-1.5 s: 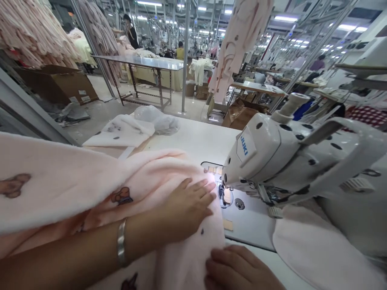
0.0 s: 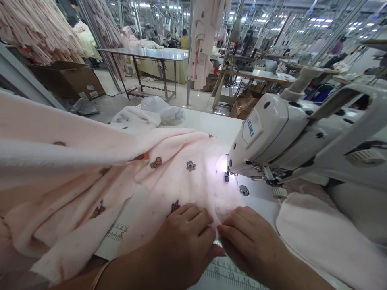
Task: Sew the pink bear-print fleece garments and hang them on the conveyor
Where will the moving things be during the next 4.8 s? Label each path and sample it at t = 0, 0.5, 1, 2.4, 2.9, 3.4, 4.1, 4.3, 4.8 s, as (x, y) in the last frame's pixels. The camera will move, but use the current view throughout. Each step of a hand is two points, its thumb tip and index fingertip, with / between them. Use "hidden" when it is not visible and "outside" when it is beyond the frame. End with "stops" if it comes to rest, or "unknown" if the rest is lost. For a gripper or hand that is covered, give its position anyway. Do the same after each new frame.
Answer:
pink bear-print fleece garment: (136, 176) (136, 175) (138, 173) (136, 173) (140, 181) (123, 187) (131, 184) (134, 186) (139, 186)
left hand: (221, 240)/(217, 236) (216, 194)/(216, 184) (215, 205)/(219, 183) (218, 158)/(220, 149) (208, 165)/(208, 151) unknown

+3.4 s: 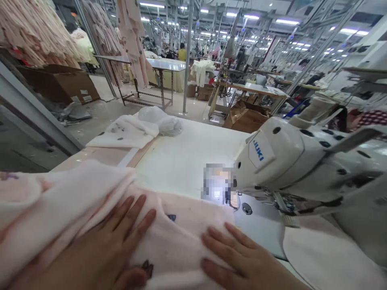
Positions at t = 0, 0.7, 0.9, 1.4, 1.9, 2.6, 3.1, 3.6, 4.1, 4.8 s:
pink bear-print fleece garment: (115, 209) (124, 207) (128, 210) (134, 209) (129, 208) (138, 197) (139, 188) (130, 200) (120, 206) (152, 170)
right hand: (206, 281)/(188, 260) (243, 255)/(235, 240) (233, 244)/(231, 243) (233, 245)/(233, 249) (238, 243)/(240, 255) (239, 214)/(240, 216) (240, 212)/(239, 215) (218, 239)/(209, 218) unknown

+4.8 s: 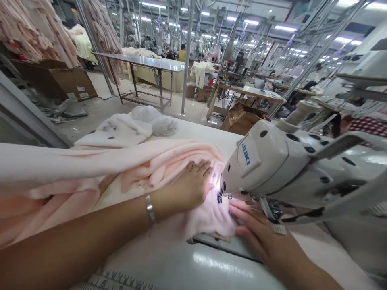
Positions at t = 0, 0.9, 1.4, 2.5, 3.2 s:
pink bear-print fleece garment: (142, 173) (143, 169) (139, 183) (144, 182) (142, 180)
left hand: (211, 185)/(214, 170) (221, 221)/(220, 176) (206, 218)/(209, 220) (213, 217)/(220, 193) (215, 215)/(218, 200)
right hand: (239, 230)/(229, 213) (236, 213)/(230, 210) (237, 243)/(226, 235) (222, 233)/(218, 234) (223, 232)/(217, 231)

